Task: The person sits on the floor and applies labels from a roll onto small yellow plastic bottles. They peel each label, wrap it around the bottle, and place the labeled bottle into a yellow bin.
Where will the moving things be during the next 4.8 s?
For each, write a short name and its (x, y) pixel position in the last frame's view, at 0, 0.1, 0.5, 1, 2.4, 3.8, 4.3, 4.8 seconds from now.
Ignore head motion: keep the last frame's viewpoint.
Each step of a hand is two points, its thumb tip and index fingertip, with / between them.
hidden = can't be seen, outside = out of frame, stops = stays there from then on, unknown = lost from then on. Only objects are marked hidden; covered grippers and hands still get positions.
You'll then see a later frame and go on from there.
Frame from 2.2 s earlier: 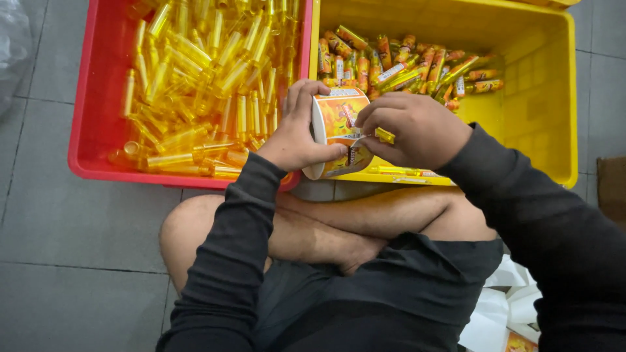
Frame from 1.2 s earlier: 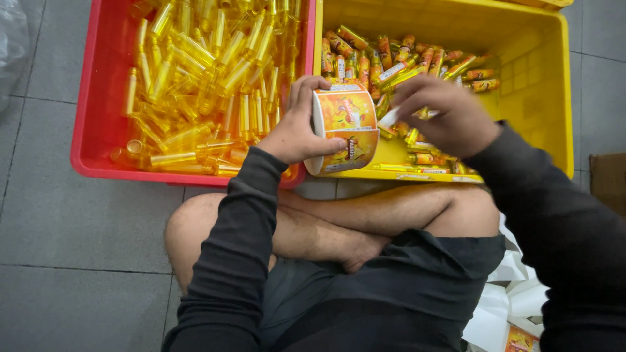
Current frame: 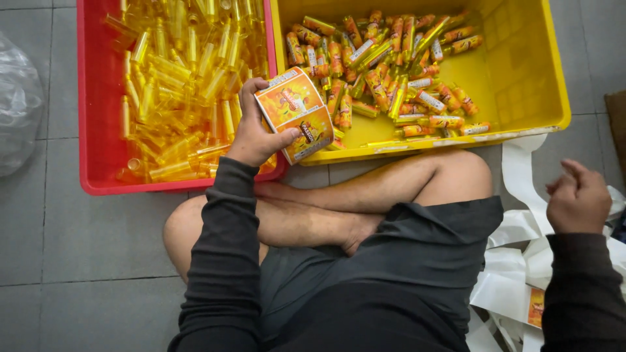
roll of orange labels: (294, 114) (295, 117) (296, 123) (304, 122) (470, 66) (462, 82) stops
left hand: (293, 132)/(265, 84) (292, 133)/(264, 86) (296, 136)/(267, 92) (309, 139)/(275, 92) (332, 143)/(326, 123) (336, 153)/(334, 123) (377, 177)/(376, 157) (364, 243)/(354, 234)
right hand: (570, 180)/(564, 166) (579, 201)/(575, 184) (583, 238)/(579, 226) (479, 175)/(483, 161) (459, 89)/(463, 65) (462, 73)/(477, 25) (479, 171)/(483, 116) (397, 201)/(396, 200)

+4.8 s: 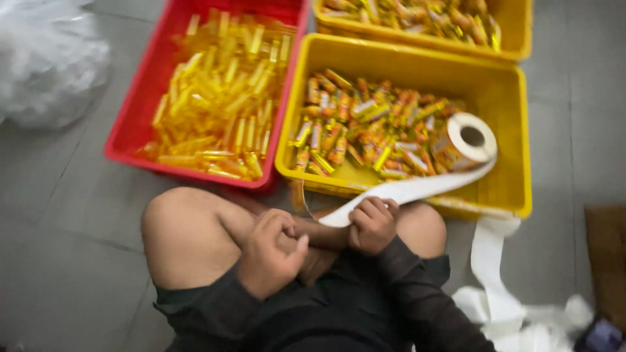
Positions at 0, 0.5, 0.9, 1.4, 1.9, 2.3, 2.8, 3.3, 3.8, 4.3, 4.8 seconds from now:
orange sticker label: hidden hidden hidden hidden hidden (249, 188) (254, 151) (297, 132) (298, 117) (292, 116) (287, 131)
left hand: (305, 239)/(298, 228) (308, 255)/(306, 249) (298, 264)/(303, 253) (327, 252)/(332, 236) (347, 225)/(351, 221) (250, 189)/(266, 176) (253, 150)/(261, 132) (288, 151)/(281, 121) (294, 146)/(291, 130) (297, 152)/(279, 124) (299, 153)/(287, 119)
right hand: (353, 220)/(351, 217) (364, 241)/(362, 232) (427, 215)/(413, 212) (444, 178)/(448, 171) (519, 167)/(532, 163) (435, 156)/(439, 152) (401, 127)/(403, 98) (319, 124)/(319, 117) (315, 126)/(317, 122) (291, 136)/(291, 129) (299, 136)/(299, 136)

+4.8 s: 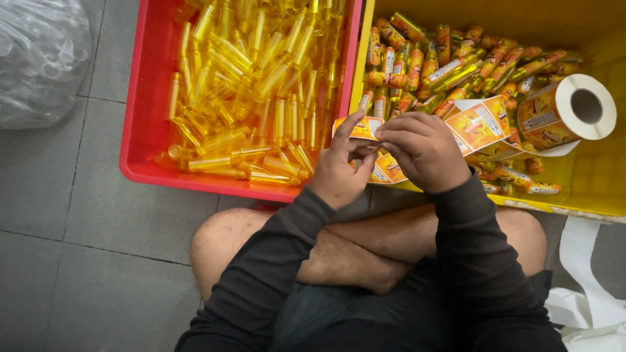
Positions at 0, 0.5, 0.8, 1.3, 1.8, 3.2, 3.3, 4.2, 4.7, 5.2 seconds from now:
orange sticker label: (358, 128) (357, 123) (356, 126) (368, 132) (523, 49) (415, 100) (412, 100) (390, 111) (395, 109) (398, 107)
small yellow plastic bottle: hidden hidden hidden hidden hidden hidden hidden hidden (297, 102) (328, 104)
left hand: (372, 157)/(357, 108) (373, 163)/(376, 126) (363, 153)/(381, 129) (358, 159)/(377, 127) (332, 148)/(323, 97) (290, 126)/(279, 112) (281, 128)/(274, 118) (264, 129)/(257, 125) (308, 94)/(307, 83) (342, 110)/(335, 96)
right hand: (379, 138)/(377, 137) (377, 138)/(377, 131) (381, 137)/(378, 132) (397, 133)/(389, 131) (556, 78)/(550, 69) (420, 111)/(423, 107) (415, 112)/(417, 107) (391, 125)/(396, 126) (396, 121)/(402, 125) (398, 118)/(403, 123)

